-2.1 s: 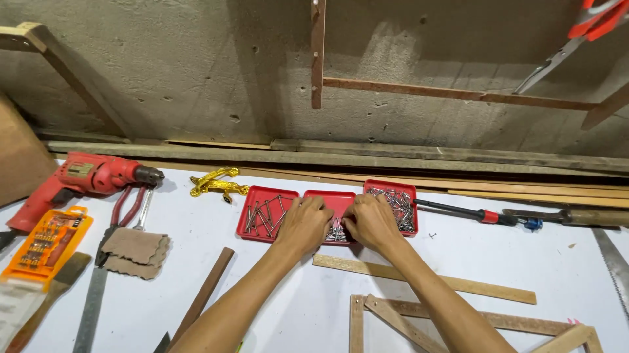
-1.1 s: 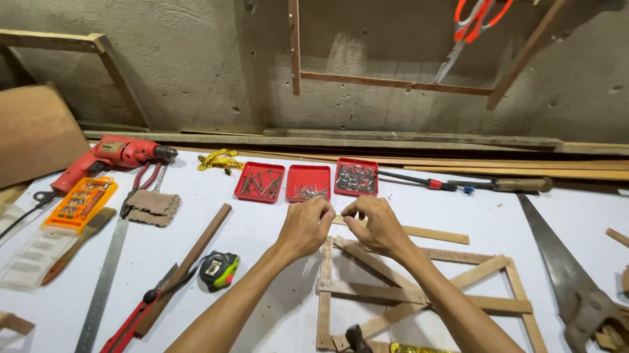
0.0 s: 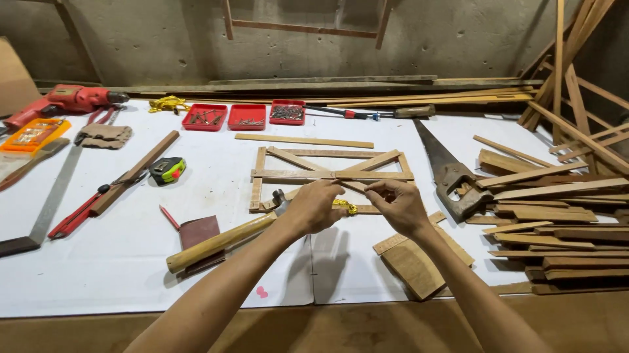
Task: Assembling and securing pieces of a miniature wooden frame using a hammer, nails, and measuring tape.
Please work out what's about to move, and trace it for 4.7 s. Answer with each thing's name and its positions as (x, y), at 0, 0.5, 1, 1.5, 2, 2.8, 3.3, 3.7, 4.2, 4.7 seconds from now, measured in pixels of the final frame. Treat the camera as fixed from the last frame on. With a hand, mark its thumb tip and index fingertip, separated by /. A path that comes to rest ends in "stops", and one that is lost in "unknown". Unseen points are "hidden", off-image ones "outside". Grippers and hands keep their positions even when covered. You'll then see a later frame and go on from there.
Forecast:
claw hammer with wooden handle: (234, 236) (234, 236) (234, 236) (234, 236) (234, 236) (234, 236) (234, 236) (234, 236) (227, 236) (281, 202)
left hand: (346, 214)/(341, 194) (351, 218)/(346, 211) (344, 205)/(342, 204) (337, 203)/(334, 205) (343, 204)/(344, 204) (343, 203)/(345, 204) (345, 211)/(341, 192) (286, 201)/(284, 184) (263, 235)/(254, 227) (296, 200)/(301, 190)
right hand: (369, 195)/(368, 193) (360, 206)/(358, 204) (359, 208)/(358, 207) (356, 211)/(355, 209) (356, 209)/(354, 207) (359, 210)/(357, 209) (359, 212)/(355, 198) (289, 209)/(285, 193) (275, 232)/(271, 212) (340, 214)/(343, 184)

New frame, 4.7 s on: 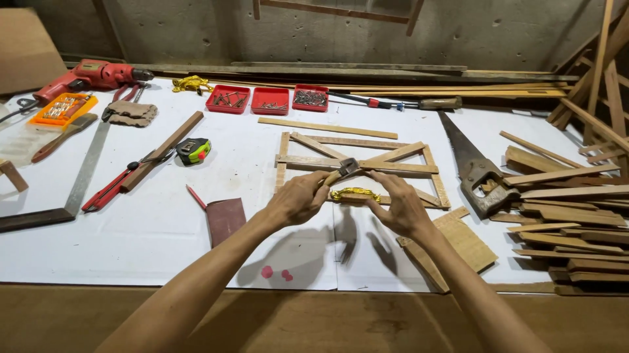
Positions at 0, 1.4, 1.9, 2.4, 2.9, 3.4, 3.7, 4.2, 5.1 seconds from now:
claw hammer with wooden handle: (313, 188) (323, 213) (324, 216) (331, 205) (336, 195) (332, 207) (340, 200) (333, 210) (336, 214)
left hand: (326, 187)/(330, 178) (361, 187)/(374, 164) (357, 189)/(368, 170) (367, 188)/(383, 179) (365, 185)/(384, 167) (370, 186)/(383, 169) (373, 183)/(394, 170) (369, 190)/(382, 177) (370, 193)/(383, 174)
right hand: (366, 203)/(370, 174) (371, 209)/(382, 205) (375, 206)/(380, 201) stops

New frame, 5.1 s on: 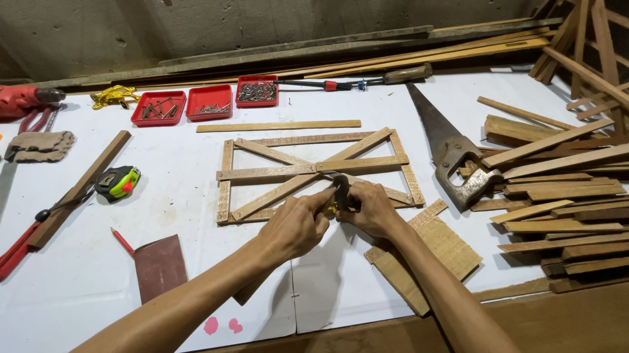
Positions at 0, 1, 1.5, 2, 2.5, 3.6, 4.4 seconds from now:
claw hammer with wooden handle: (295, 231) (260, 231) (210, 261) (248, 249) (210, 253) (104, 293) (104, 293)
left hand: (321, 212)/(337, 184) (279, 218)/(280, 190) (223, 251)/(230, 213) (260, 238)/(278, 205) (227, 248)/(231, 220) (206, 252)/(204, 226) (297, 219)/(291, 213)
right hand: (336, 217)/(341, 207) (333, 221)/(338, 198) (305, 209)/(304, 203) (303, 209)/(303, 205) (279, 216)/(270, 187) (230, 239)/(211, 205) (341, 217)/(342, 203)

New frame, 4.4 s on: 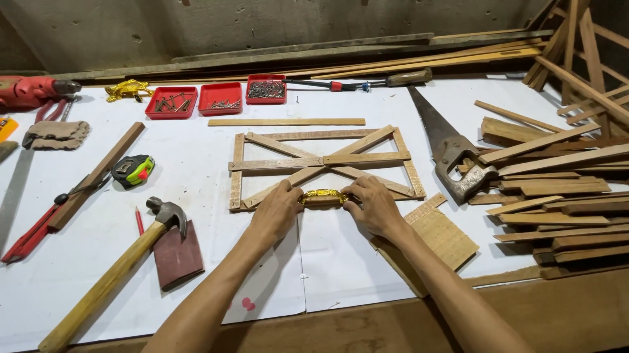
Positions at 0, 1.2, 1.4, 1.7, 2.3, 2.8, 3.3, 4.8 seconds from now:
cross-braced wooden frame with gold handle: (323, 162) (323, 162) (323, 162) (323, 162) (323, 162) (324, 164) (318, 159) (71, 143)
left hand: (303, 208)/(298, 201) (303, 205)/(296, 203) (303, 206)/(296, 205) (301, 207)/(293, 208) (310, 201)/(314, 210) (319, 200)/(326, 212) (292, 193)/(288, 196) outside/(4, 174)
right hand: (345, 207)/(345, 194) (348, 203)/(349, 198) (349, 204)/(351, 200) (348, 206)/(352, 201) (350, 191)/(350, 178) (330, 174)/(321, 158) (321, 167)/(321, 155) (94, 152)/(93, 128)

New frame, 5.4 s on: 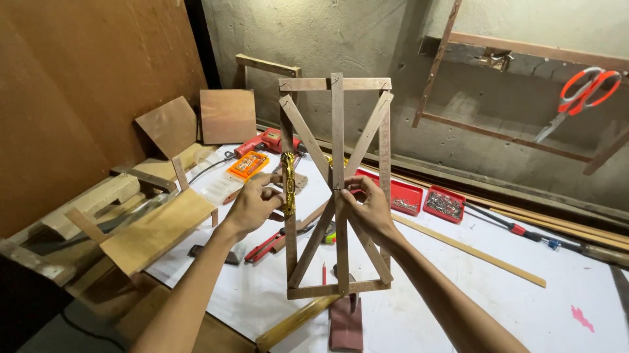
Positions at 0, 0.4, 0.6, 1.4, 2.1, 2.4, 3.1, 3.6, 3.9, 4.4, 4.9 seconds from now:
cross-braced wooden frame with gold handle: (338, 188) (317, 143) (309, 133) (254, 136) (228, 117) (228, 141) (225, 154) stops
left hand: (284, 196)/(288, 184) (262, 148)/(265, 137) (254, 135)/(260, 126) (204, 144)/(200, 147) (195, 127)/(194, 124) (203, 153)/(203, 155) (202, 167)/(201, 174) (192, 126)/(186, 137) (244, 139)/(242, 141) (394, 208)/(394, 199) (609, 328)/(615, 312)
right hand: (343, 193)/(343, 185) (325, 145)/(334, 134) (315, 137)/(316, 134) (261, 138)/(269, 122) (229, 127)/(231, 111) (229, 146)/(233, 134) (229, 160)/(233, 147) (244, 145)/(247, 139) (296, 167)/(302, 160) (446, 243)/(453, 233) outside

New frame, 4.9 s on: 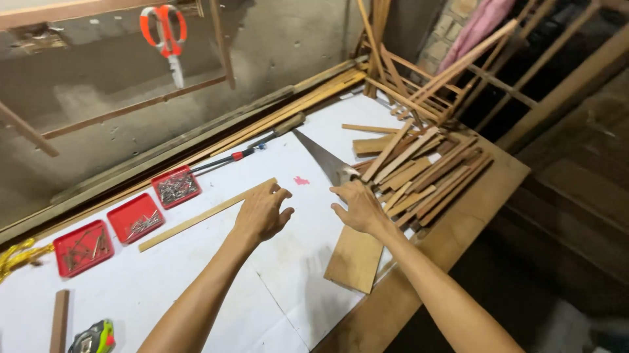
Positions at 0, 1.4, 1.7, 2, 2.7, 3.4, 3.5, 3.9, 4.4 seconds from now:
pale wooden slat: (387, 150) (387, 150) (394, 142) (395, 143) (384, 131) (255, 193) (239, 207) (240, 239) (238, 244)
left hand: (290, 210)/(287, 197) (370, 166)/(365, 161) (383, 166)/(371, 164) (384, 164)/(374, 160) (366, 167)/(357, 162) (233, 254)/(222, 244) (206, 269)/(196, 262) (189, 284)/(190, 282) (192, 284)/(198, 280)
right hand: (334, 207)/(333, 190) (406, 153)/(403, 140) (400, 150)/(386, 139) (398, 153)/(386, 146) (384, 140)/(378, 133) (255, 199)/(244, 198) (239, 214)/(228, 214) (242, 243)/(243, 241) (248, 247)/(245, 246)

